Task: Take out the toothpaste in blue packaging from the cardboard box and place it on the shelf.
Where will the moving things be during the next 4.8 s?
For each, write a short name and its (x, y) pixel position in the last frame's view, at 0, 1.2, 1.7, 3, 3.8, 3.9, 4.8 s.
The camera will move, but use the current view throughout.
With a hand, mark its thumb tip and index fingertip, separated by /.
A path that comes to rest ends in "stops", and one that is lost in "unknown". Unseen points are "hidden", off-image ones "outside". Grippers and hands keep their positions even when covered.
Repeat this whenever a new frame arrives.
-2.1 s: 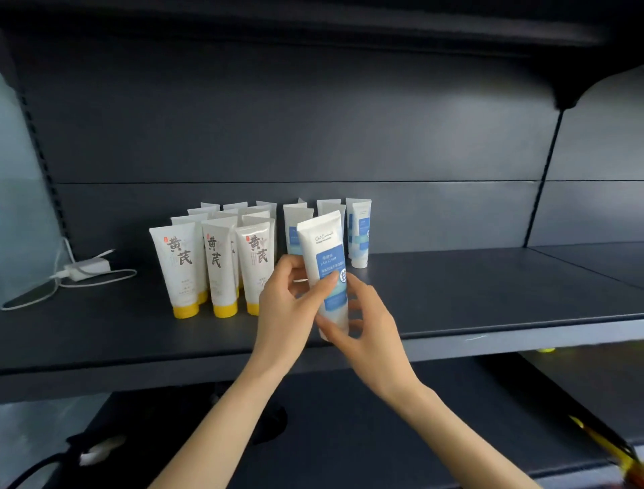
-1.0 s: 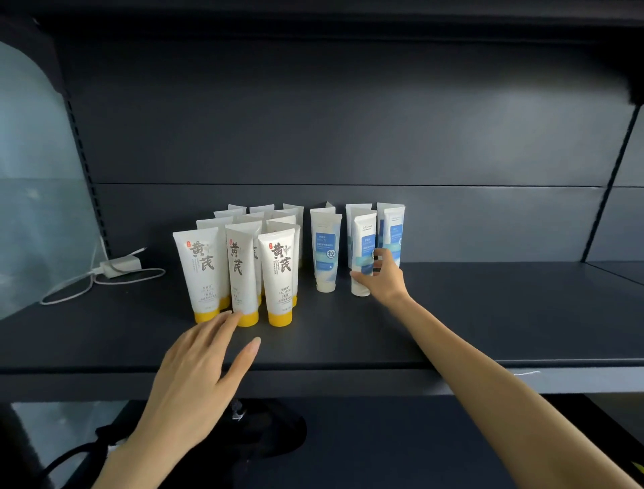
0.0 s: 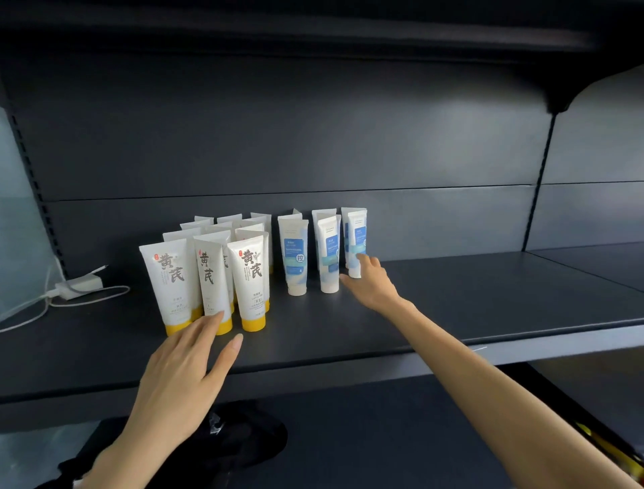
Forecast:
left hand: (239, 342)/(228, 308) (477, 446)/(439, 406) outside outside outside outside outside
right hand: (342, 274)/(356, 256) outside outside outside outside outside outside

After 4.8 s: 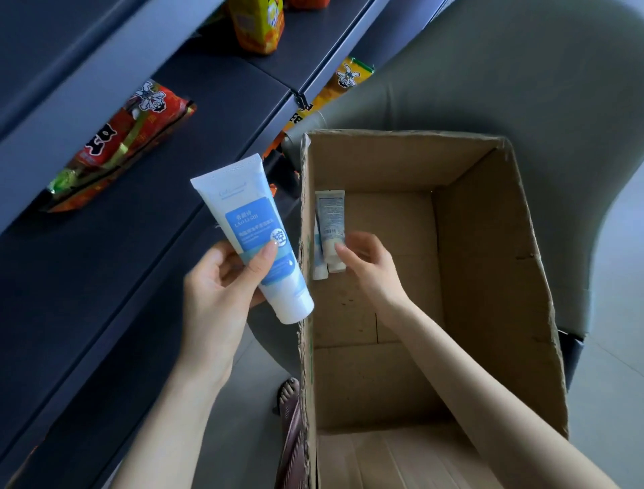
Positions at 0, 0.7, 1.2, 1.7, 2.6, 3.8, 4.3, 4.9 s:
blue and white tube: (257, 237) (242, 243) (256, 257) (268, 295) hidden hidden hidden hidden
blue and white tube: (332, 224) (333, 227) (359, 254) (379, 259) hidden hidden hidden hidden
left hand: (274, 249)/(271, 236) (263, 255)/(258, 244) (278, 268)/(271, 254) (291, 306)/(283, 282) unknown
right hand: (337, 243)/(343, 231) (330, 243)/(336, 213) (363, 281)/(369, 244) (369, 274)/(388, 259) unknown

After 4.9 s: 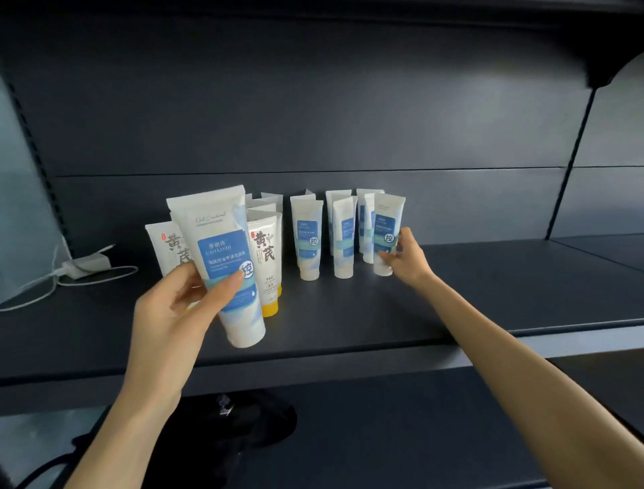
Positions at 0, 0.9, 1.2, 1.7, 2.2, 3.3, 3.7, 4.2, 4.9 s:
blue and white tube: (225, 266) (256, 262) (283, 255) (296, 279) (321, 264) (307, 247) stops
left hand: (236, 275)/(235, 260) (270, 275)/(269, 260) (298, 264)/(294, 255) (313, 292)/(295, 274) (275, 321)/(266, 289) (189, 374)/(170, 323) (182, 382)/(170, 328) (236, 394)/(221, 349) outside/(430, 424)
right hand: (381, 251)/(388, 238) (380, 248)/(390, 219) (334, 271)/(326, 243) (294, 329)/(313, 268) (302, 298)/(323, 256) (293, 272)/(316, 252) (301, 272)/(324, 256) (390, 341)/(421, 294) outside

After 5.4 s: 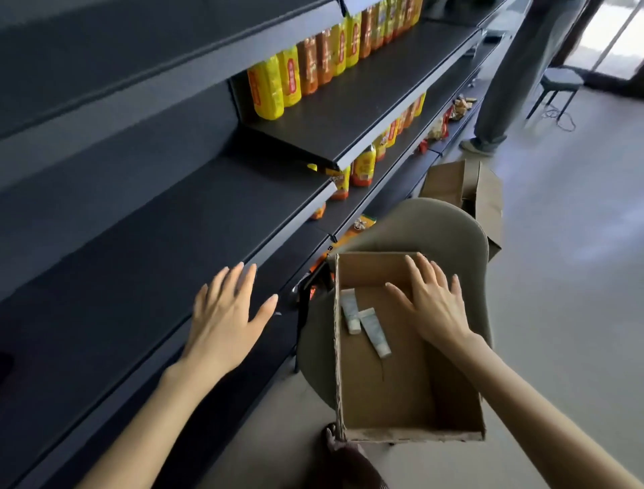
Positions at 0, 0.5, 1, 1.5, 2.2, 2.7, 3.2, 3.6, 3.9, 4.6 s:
blue and white tube: (374, 332) (374, 332) (372, 328) (377, 328) (364, 286) (332, 289) (319, 288) (310, 301) (311, 304) (306, 307)
blue and white tube: (350, 311) (350, 311) (350, 311) (350, 311) (350, 311) (350, 311) (350, 311) (351, 310) (351, 307) (373, 307)
left hand: (274, 296)/(251, 259) (339, 310)/(321, 287) (353, 314)/(344, 291) (352, 308)/(345, 287) (360, 287)/(359, 277) (346, 288)/(341, 284) (332, 291)/(328, 285) (323, 301)/(319, 300) (323, 304)/(319, 302) (318, 308)/(316, 302)
right hand: (390, 283)/(408, 253) (385, 330)/(401, 317) (380, 351)/(383, 328) (376, 343)/(385, 339) (368, 301)/(349, 298) (353, 303)/(339, 306) (354, 314)/(362, 305) (348, 323)/(354, 305) (349, 322)/(353, 303) (367, 316)/(369, 300)

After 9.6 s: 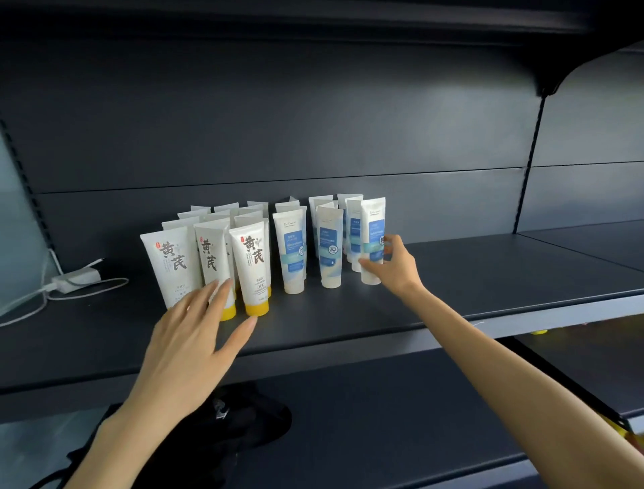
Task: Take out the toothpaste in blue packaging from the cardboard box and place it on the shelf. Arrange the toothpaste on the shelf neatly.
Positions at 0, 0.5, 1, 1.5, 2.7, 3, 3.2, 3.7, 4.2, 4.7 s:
blue and white tube: (373, 240) (369, 243) (359, 254) stops
left hand: (252, 320)/(230, 280) (233, 322)/(216, 280) (208, 317)/(188, 267) (145, 283)/(125, 239) (189, 190)/(193, 188) (195, 201)/(198, 190) (196, 208)/(199, 204) (197, 207)/(191, 205) (198, 209)/(191, 207) (209, 201)/(211, 197)
right hand: (360, 259)/(378, 238) (359, 263)/(376, 244) (367, 257)/(388, 245) (318, 242)/(328, 220) (230, 174)/(232, 180) (233, 196)/(233, 191) (227, 205)/(225, 201) (229, 206)/(234, 205) (230, 206)/(238, 205) (256, 204)/(264, 204)

